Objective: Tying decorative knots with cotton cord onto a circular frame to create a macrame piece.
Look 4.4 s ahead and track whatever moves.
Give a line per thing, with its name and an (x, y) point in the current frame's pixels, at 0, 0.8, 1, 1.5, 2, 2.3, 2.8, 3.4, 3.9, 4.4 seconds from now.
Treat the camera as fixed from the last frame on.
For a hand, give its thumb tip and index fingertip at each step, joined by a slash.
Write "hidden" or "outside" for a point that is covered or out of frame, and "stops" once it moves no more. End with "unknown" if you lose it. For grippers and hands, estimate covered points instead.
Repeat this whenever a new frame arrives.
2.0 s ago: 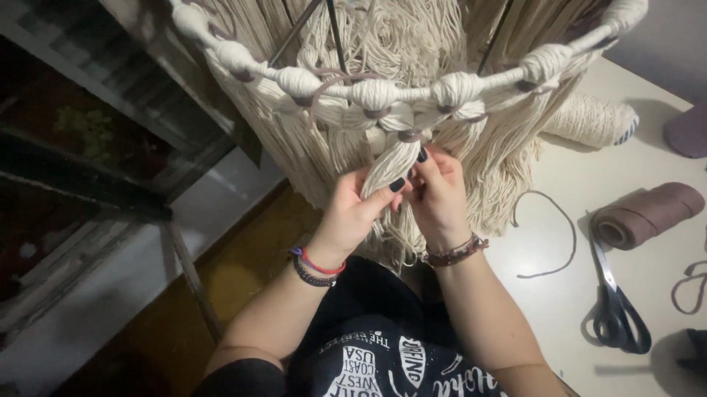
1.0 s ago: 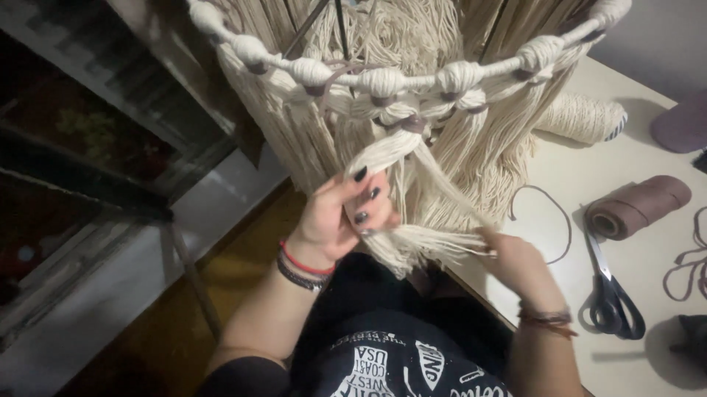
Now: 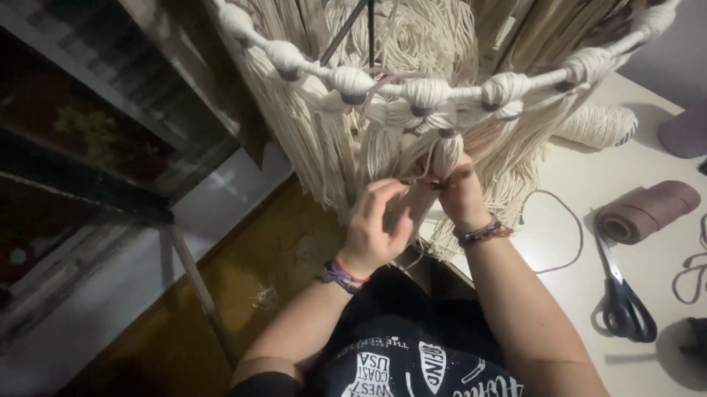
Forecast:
bundle of cream macrame cords: (446, 158) (461, 158) (458, 154) (460, 158) (459, 156) (459, 158) (462, 161) (461, 159) (456, 161) (455, 155)
left hand: (408, 209)/(406, 186) (443, 162)/(429, 148) (427, 157)/(421, 150) (411, 166)/(411, 166) (406, 167)/(408, 164) (420, 170)/(414, 160) (426, 174)/(417, 167) (421, 178)/(414, 166) (423, 177)/(418, 167) (429, 187)/(419, 173)
right hand: (416, 173)/(417, 169) (464, 161)/(460, 190) (450, 159)/(449, 181) (422, 157)/(431, 156) (424, 161)/(435, 165) (431, 168)/(439, 181) (437, 179)/(446, 181) (437, 176)/(446, 178) (426, 186)/(433, 181) (426, 178)/(433, 167)

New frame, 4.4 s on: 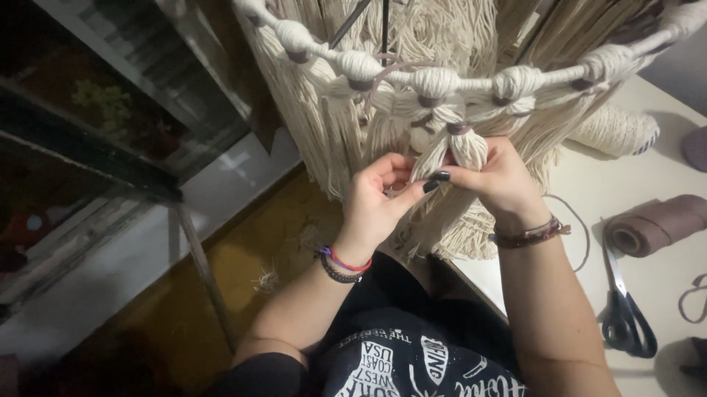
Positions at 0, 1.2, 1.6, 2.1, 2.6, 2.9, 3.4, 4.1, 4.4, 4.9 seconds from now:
left hand: (432, 182)/(423, 168) (432, 185)/(431, 187) (435, 191)/(433, 188) (430, 181)/(426, 184) (421, 189)/(415, 192) (422, 189)/(416, 194) (426, 187)/(420, 194) (428, 196)/(423, 197) (428, 199)/(422, 202) (419, 189)/(416, 192)
right hand: (430, 173)/(439, 163) (432, 180)/(442, 173) (436, 175)/(442, 173) (432, 178)/(443, 174) (430, 180)/(437, 171) (423, 178)/(432, 169) (430, 182)/(439, 175) (436, 184)/(446, 184) (425, 186)/(436, 183) (435, 181)/(443, 178)

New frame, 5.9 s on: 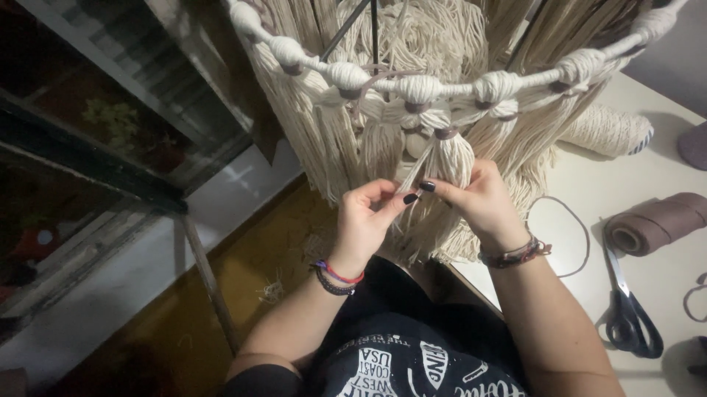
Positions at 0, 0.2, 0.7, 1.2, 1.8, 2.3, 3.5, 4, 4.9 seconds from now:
bundle of cream macrame cords: (450, 161) (449, 161) (453, 162) (449, 160) (447, 162) (449, 163) (417, 168) (416, 162) (434, 168)
left hand: (415, 192)/(408, 195) (410, 186)/(407, 188) (422, 175)/(414, 178) (408, 184)/(408, 192) (407, 192)/(411, 194) (404, 189)/(405, 187) (438, 191)/(428, 172) (423, 173)/(416, 176) (354, 212)/(349, 187)
right hand: (416, 181)/(434, 186) (416, 183)/(428, 181) (431, 186)/(445, 187) (416, 181)/(428, 168) (410, 183)/(416, 175) (421, 184)/(428, 172) (398, 276)/(405, 253) (417, 180)/(452, 135) (455, 232)/(455, 224)

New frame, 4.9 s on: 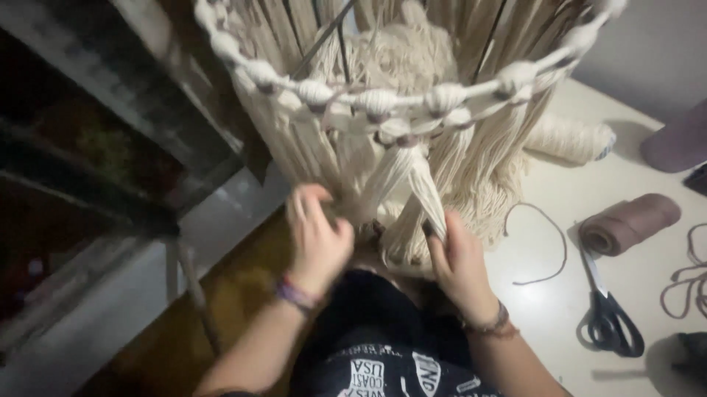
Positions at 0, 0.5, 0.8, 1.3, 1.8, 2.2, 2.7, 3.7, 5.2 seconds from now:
bundle of cream macrame cords: (409, 176) (384, 174) (382, 168) (383, 158) (376, 162) stops
left hand: (336, 222)/(329, 197) (423, 171)/(416, 158) (413, 157)/(427, 162) (418, 154)/(432, 143) (397, 133)/(406, 147) (404, 132)/(432, 143) (396, 148)/(413, 149) (410, 151)/(429, 150) (408, 167)/(408, 161)
right hand: (432, 236)/(432, 228) (410, 232)/(411, 222) (406, 225)/(412, 220) (415, 174)/(420, 158) (411, 162)/(414, 157) (418, 172)/(420, 177) (437, 176)/(436, 172) (421, 185)/(427, 191) (427, 181)/(425, 178)

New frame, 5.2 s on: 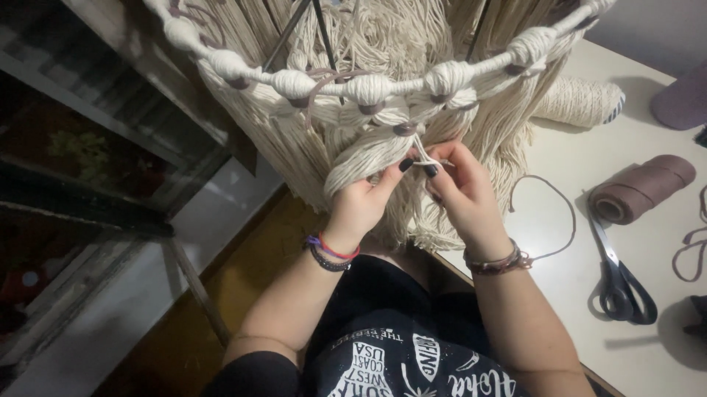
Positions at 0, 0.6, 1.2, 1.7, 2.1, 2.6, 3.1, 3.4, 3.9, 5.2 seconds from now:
bundle of cream macrame cords: (378, 156) (379, 156) (383, 157) (382, 157) (384, 156) (392, 157) (394, 154) (392, 154) (396, 151) (398, 152)
left hand: (408, 157)/(408, 150) (406, 165)/(396, 139) (417, 168)/(409, 158) (412, 164)/(410, 156) (409, 165)/(404, 156) (417, 191)/(411, 177) (418, 177)/(417, 164) (407, 171)/(405, 163) (400, 167)/(400, 153) (414, 168)/(410, 170)
right hand: (429, 168)/(427, 166) (420, 183)/(428, 170) (423, 182)/(427, 166) (419, 165)/(425, 163) (418, 168)/(427, 170) (418, 180)/(423, 174) (410, 173)/(416, 163) (419, 164)/(423, 162) (422, 169)/(424, 167) (410, 163)/(415, 157)

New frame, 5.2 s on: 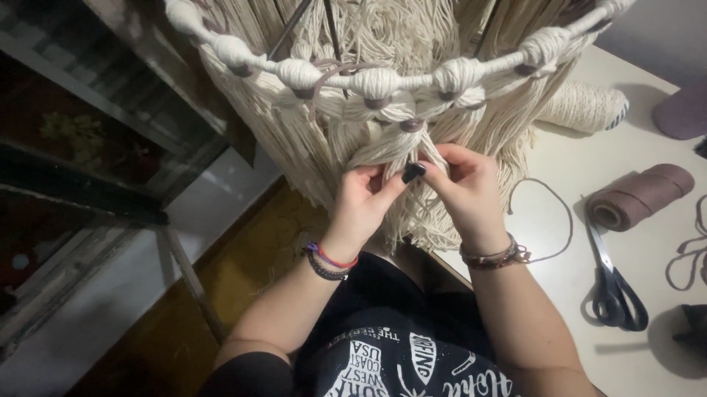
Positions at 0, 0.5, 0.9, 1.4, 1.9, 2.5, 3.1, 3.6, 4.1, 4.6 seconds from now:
left hand: (416, 167)/(412, 169) (415, 165)/(409, 153) (416, 158)/(410, 147) (410, 159)/(407, 155) (420, 168)/(406, 156) (410, 163)/(401, 159) (419, 176)/(404, 166) (413, 168)/(403, 166) (406, 174)/(395, 171) (408, 188)/(404, 177)
right hand: (412, 162)/(418, 156) (415, 163)/(422, 163) (422, 168)/(426, 167) (420, 172)/(421, 169) (413, 168)/(421, 169) (421, 163)/(423, 163) (411, 164)/(417, 160) (416, 168)/(419, 163) (436, 176)/(432, 176) (396, 178)/(403, 170)

